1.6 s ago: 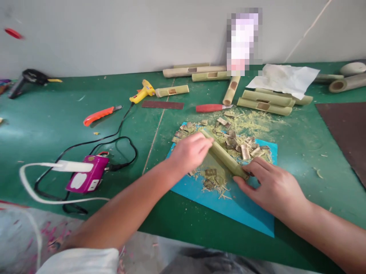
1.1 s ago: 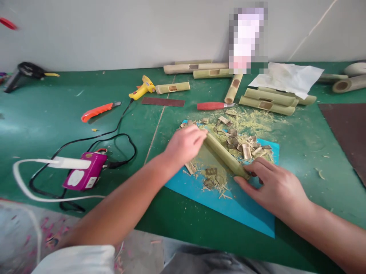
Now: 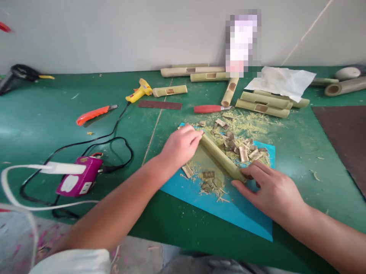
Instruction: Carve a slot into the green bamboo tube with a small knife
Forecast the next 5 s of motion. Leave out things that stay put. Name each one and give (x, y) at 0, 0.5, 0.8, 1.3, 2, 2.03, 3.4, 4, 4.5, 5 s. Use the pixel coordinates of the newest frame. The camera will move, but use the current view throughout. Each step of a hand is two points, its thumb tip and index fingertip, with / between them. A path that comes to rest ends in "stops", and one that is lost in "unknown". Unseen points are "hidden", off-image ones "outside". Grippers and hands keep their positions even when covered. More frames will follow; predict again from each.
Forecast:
left hand: (207, 143)/(209, 144) (208, 145)/(211, 144) (208, 144)/(210, 144) (208, 144)/(211, 143) (209, 145)/(211, 146) (208, 144)/(210, 145) (209, 146)/(210, 148) (212, 151)/(216, 147) stops

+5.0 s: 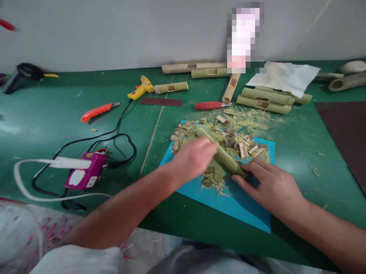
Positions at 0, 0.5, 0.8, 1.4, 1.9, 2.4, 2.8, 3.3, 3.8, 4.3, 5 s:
left hand: (211, 144)/(214, 142) (210, 144)/(213, 142) (211, 146)/(213, 144) (213, 147)/(214, 145) (208, 142)/(214, 142) (211, 148)/(216, 144) (209, 146)/(212, 142) (206, 140)/(209, 136) (205, 138)/(207, 136) (205, 140)/(207, 138) (221, 165)/(227, 159)
right hand: (236, 175)/(242, 172) (236, 175)/(242, 171) (236, 174)/(243, 172) (236, 174)/(243, 171) (237, 174)/(243, 171) (240, 176)/(240, 164) (240, 176)/(239, 166) (240, 176)/(238, 165) (241, 175)/(239, 160) stops

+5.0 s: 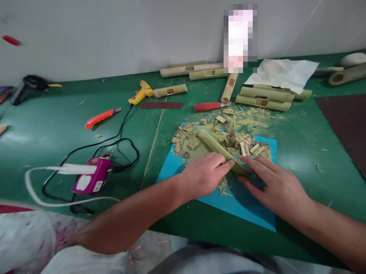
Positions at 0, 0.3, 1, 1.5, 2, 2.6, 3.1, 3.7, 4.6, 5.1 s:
left hand: (224, 165)/(229, 159) (215, 151)/(218, 147) (210, 144)/(212, 140) (213, 152)/(217, 146) (206, 143)/(210, 138) (215, 155)/(221, 149) (207, 142)/(211, 138) (220, 160)/(226, 155) (207, 142)/(209, 137) (216, 151)/(220, 145)

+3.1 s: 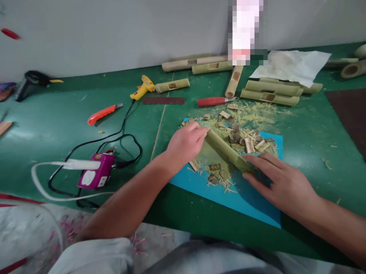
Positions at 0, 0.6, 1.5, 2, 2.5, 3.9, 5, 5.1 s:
left hand: (210, 139)/(214, 135) (224, 157)/(230, 152) (210, 138)/(213, 134) (220, 148)/(224, 142) (222, 153)/(227, 145) (231, 168)/(227, 145) (221, 152)/(218, 136) (221, 151)/(216, 135)

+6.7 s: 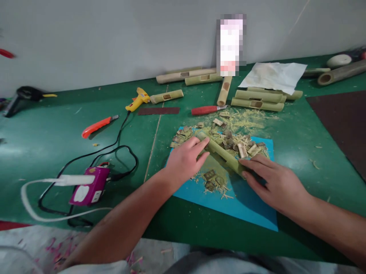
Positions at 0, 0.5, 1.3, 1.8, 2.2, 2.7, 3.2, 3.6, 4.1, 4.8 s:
small folded piece of sandpaper: hidden (206, 142) (202, 147) (198, 141) (199, 141) (193, 141) (198, 144) (195, 140) stops
left hand: (206, 151)/(208, 139) (201, 143)/(207, 140) (205, 147)/(210, 144) (201, 142)/(205, 138) (201, 141)/(205, 139) (201, 141)/(201, 143) (202, 143)/(200, 145) (199, 140)/(201, 138) (197, 141)/(197, 139) (196, 138)/(201, 134)

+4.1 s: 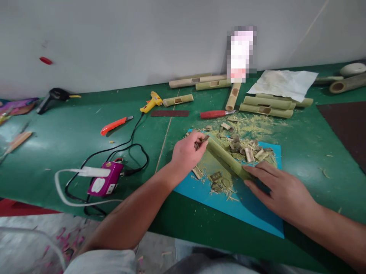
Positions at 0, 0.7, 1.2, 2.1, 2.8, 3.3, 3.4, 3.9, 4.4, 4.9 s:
left hand: (205, 143)/(204, 141) (204, 140)/(209, 137) (209, 146)/(211, 141) (214, 148)/(216, 146) (216, 152)/(217, 148) (214, 149)/(215, 146) (215, 151)/(217, 145) stops

